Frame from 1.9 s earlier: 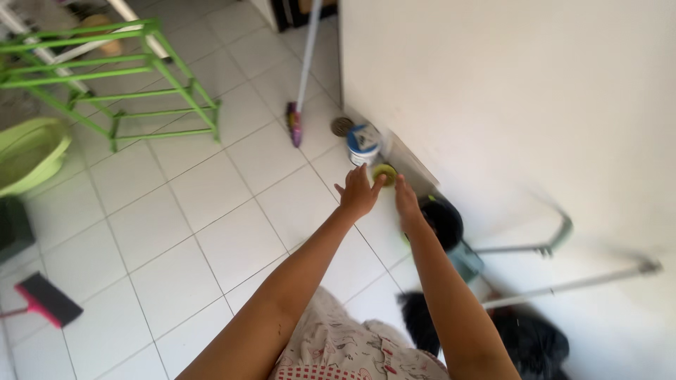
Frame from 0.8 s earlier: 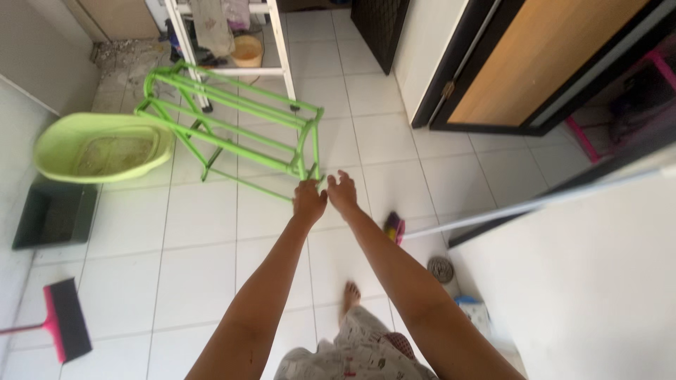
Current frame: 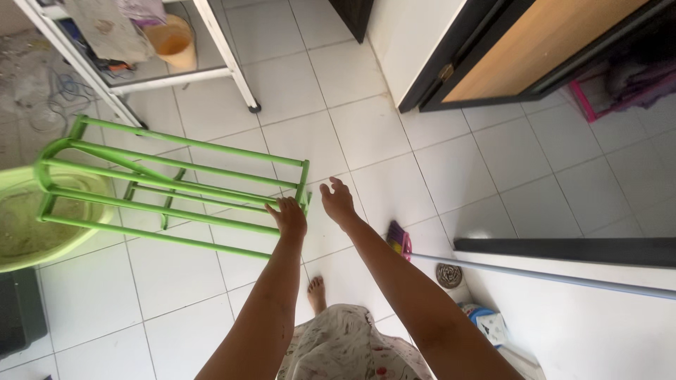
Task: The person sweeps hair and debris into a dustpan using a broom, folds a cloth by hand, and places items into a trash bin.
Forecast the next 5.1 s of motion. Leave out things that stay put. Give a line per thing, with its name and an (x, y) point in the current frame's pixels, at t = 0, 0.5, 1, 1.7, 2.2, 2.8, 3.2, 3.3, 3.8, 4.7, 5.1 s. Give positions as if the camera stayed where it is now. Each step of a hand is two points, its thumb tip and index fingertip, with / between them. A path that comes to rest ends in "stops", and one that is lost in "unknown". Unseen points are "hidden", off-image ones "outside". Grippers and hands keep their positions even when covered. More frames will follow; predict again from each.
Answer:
green tubular drying rack: (174, 190) (178, 172) (101, 276) outside stops
beige printed cloth: (109, 30) (109, 30) (109, 30) (109, 30) (109, 30) (121, 28) outside outside outside (324, 9) (448, 94)
lilac leaf-print cloth: (144, 11) (144, 11) (144, 11) (144, 11) (144, 11) (144, 11) (144, 11) (144, 11) (160, 29) (197, 60) outside
left hand: (297, 214)/(288, 197) (275, 230)/(271, 215) outside/(127, 368) (158, 246)/(140, 243) (185, 123)/(163, 119) (137, 98)/(136, 100) (136, 19)/(127, 8) (149, 3)/outside (190, 21)/(188, 21) (199, 34)/(196, 32) outside
right hand: (322, 186)/(332, 179) (311, 175)/(320, 169) (267, 167)/(276, 159) (234, 153)/(244, 148) (224, 114)/(237, 110) (211, 55)/(218, 49) (197, 53)/(204, 56) (200, 50)/(212, 50) (198, 12)/(201, 15) outside (643, 72)/(631, 70)

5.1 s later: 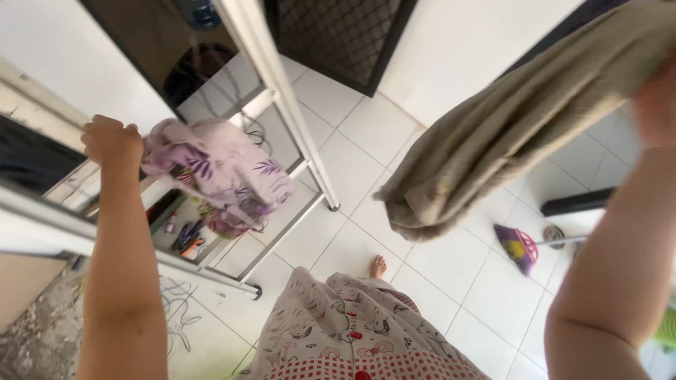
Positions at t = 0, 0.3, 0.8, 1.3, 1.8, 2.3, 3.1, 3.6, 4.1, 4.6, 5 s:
beige printed cloth: (518, 127) (470, 128) (507, 91) (435, 157) (417, 189) (422, 200) (435, 172) (412, 203) (425, 159) (384, 204) (389, 215)
lilac leaf-print cloth: (217, 174) (183, 185) (183, 185) (183, 185) (183, 185) hidden hidden hidden hidden hidden hidden
left hand: (132, 124)/(111, 125) (301, 162)/(299, 164) (332, 139)/(331, 140) (347, 110)/(342, 113) (315, 190)/(305, 188) (339, 153)/(335, 156) (328, 162)/(322, 167) (306, 180)/(300, 174) (308, 146)/(305, 140) (282, 237)/(279, 232) (300, 235)/(302, 233)
right hand: outside/(668, 45) (526, 80)/(512, 74) (565, 95)/(551, 93) (472, 225)/(465, 231) (446, 251)/(440, 259) (444, 259)/(440, 261) (451, 271)/(455, 276) (446, 265)/(446, 274) (449, 216)/(448, 220) (409, 293)/(410, 294) (407, 282)/(408, 284)

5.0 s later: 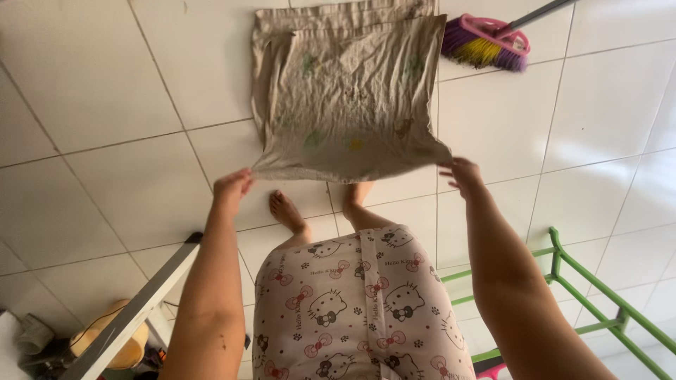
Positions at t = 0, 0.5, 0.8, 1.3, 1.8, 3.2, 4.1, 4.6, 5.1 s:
beige printed cloth: (349, 95) (402, 64) stops
left hand: (246, 178)/(248, 172) (224, 146)/(204, 148) (243, 261)/(218, 260) (272, 216)/(233, 188) (294, 160)/(256, 133) (287, 143)/(252, 97) outside outside outside
right hand: (442, 161)/(444, 160) (448, 101)/(442, 101) (383, 244)/(390, 219) (383, 164)/(396, 138) (357, 92)/(384, 77) (388, 105)/(413, 87) outside outside outside

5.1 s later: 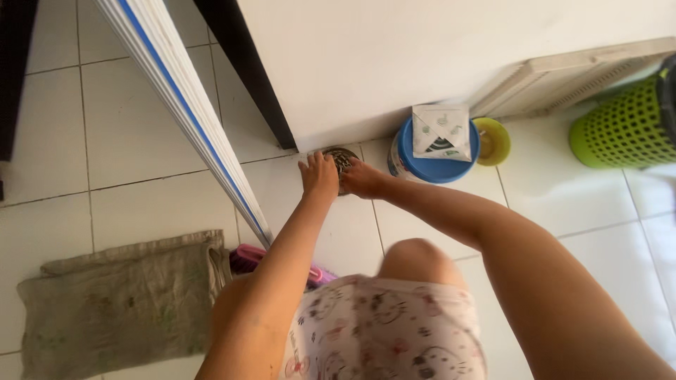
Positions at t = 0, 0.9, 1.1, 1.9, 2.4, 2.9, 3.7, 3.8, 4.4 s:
round metal ash tin: (339, 169) (346, 176) (358, 196) outside outside outside outside outside outside
left hand: (331, 178)/(324, 158) (333, 164)/(341, 144) (346, 169)/(360, 145) (645, 228)/outside outside (675, 237)/outside (645, 231)/(661, 226) (644, 230)/(661, 224) (641, 229)/(655, 222)
right hand: (349, 188)/(351, 189) (354, 200)/(356, 201) (358, 211)/(360, 212) (620, 260)/(618, 267) outside/(673, 272) (643, 248)/(645, 250) (624, 253)/(617, 254) (613, 253)/(608, 255) (609, 253)/(603, 253)

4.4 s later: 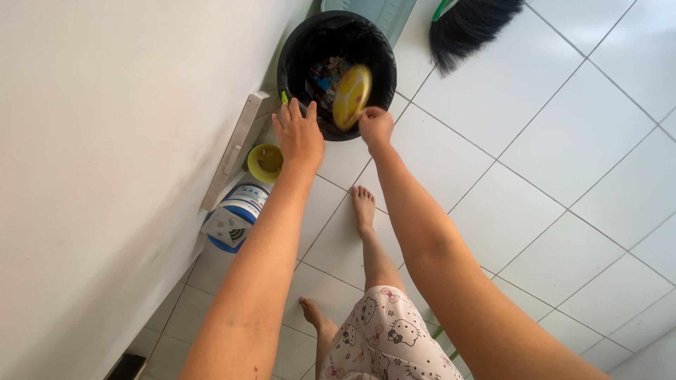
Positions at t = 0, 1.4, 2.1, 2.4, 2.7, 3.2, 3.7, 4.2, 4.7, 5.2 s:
round metal ash tin: (352, 97) (279, 160) outside stops
left hand: (311, 131)/(312, 102) (288, 210)/(273, 191) (271, 177)/(304, 175) (340, 285)/(333, 201) (353, 290)/(383, 182) unknown
right hand: (360, 114)/(362, 114) (325, 165)/(328, 165) (297, 196)/(291, 178) (353, 212)/(314, 193) (435, 271)/(395, 200) unknown

